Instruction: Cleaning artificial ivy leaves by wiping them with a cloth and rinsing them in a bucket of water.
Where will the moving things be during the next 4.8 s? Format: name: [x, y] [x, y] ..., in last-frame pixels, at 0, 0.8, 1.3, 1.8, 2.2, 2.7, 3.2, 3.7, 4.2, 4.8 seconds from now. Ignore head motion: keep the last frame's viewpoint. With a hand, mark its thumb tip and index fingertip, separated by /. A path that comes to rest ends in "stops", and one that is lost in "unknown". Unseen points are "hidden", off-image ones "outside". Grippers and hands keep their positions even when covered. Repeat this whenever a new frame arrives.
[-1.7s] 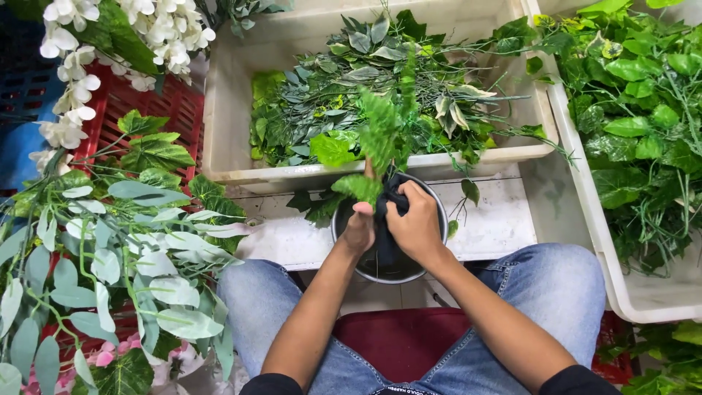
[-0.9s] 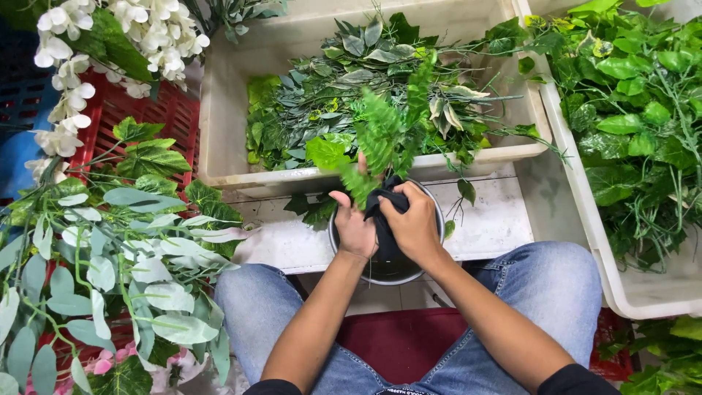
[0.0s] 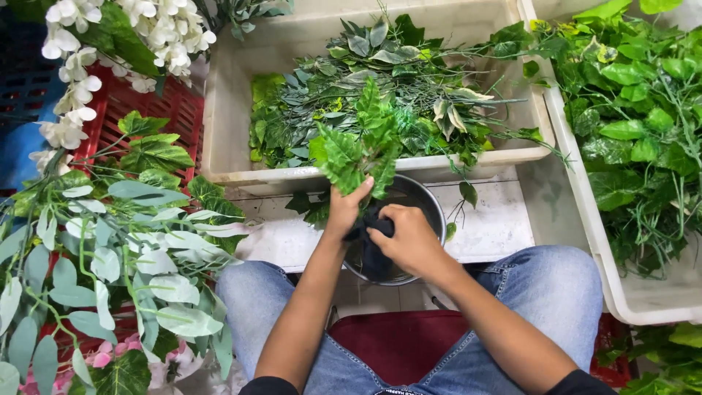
green artificial fern sprig: [360, 148] [374, 177] [375, 194] [355, 159] [351, 137] [383, 132] [350, 124] [347, 138] [360, 127] [393, 172]
dark wiping cloth: [376, 233] [414, 174] [413, 168] [411, 185] [390, 216] [410, 188] [403, 188] [388, 201] [387, 195] [402, 184]
left hand: [374, 183]/[368, 172] [387, 203]/[382, 189] [391, 210]/[388, 177] [365, 184]/[353, 164] [389, 173]/[321, 138] [353, 182]/[356, 168] [375, 197]/[359, 149] [369, 207]/[350, 151] [380, 220]/[370, 154] [397, 240]/[407, 196]
right hand: [374, 234]/[380, 228] [405, 192]/[407, 164] [412, 170]/[414, 154] [416, 182]/[417, 165] [386, 233]/[377, 201] [410, 191]/[414, 159] [410, 194]/[414, 185] [388, 214]/[390, 194] [390, 203]/[389, 200] [406, 180]/[401, 177]

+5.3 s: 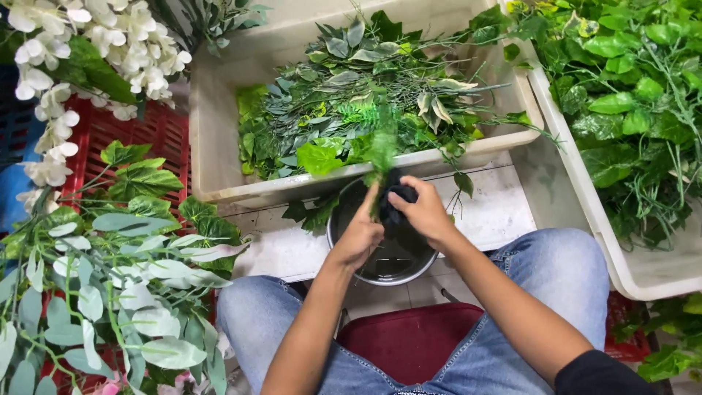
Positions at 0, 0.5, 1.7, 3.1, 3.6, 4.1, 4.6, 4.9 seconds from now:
green artificial fern sprig: [381, 159] [374, 156] [371, 195] [362, 191] [371, 203] [363, 192] [357, 200] [305, 167]
dark wiping cloth: [396, 195] [398, 193] [422, 163] [401, 177] [411, 172] [394, 164] [395, 166] [355, 214]
left hand: [379, 239]/[368, 190] [400, 248]/[394, 198] [382, 218]/[353, 175] [377, 217]/[361, 163] [384, 226]/[365, 177] [375, 220]/[358, 172] [365, 217]/[361, 155] [337, 191]/[305, 135]
right hand: [386, 198]/[390, 190] [390, 198]/[392, 185] [411, 161]/[427, 153] [402, 179]/[398, 174] [410, 177]/[410, 164] [398, 176]/[393, 165] [406, 185]/[404, 174] [363, 246]/[360, 241]

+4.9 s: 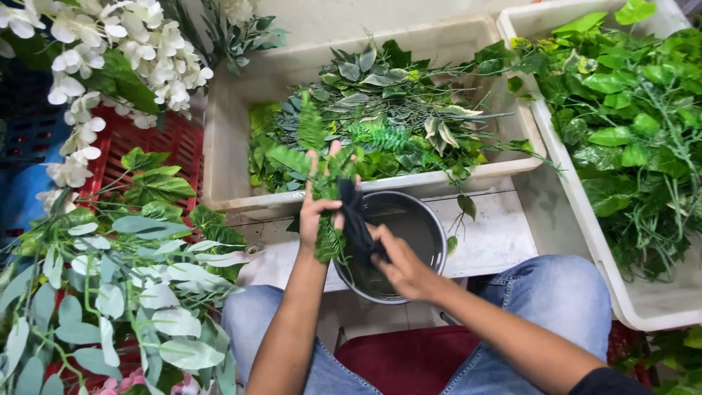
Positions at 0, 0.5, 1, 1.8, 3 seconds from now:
green artificial fern sprig: [318, 176] [318, 179] [421, 115] [687, 114] [693, 182]
dark wiping cloth: [358, 225] [374, 228] [382, 241] stops
left hand: [344, 201]/[316, 145] [333, 203]/[309, 155] [421, 136]/[400, 80] [635, 169]/[638, 155] [377, 189]/[384, 181]
right hand: [368, 256]/[366, 251] [378, 241]/[370, 221] [415, 196]/[410, 189] [648, 173]/[652, 149] [407, 186]/[396, 169]

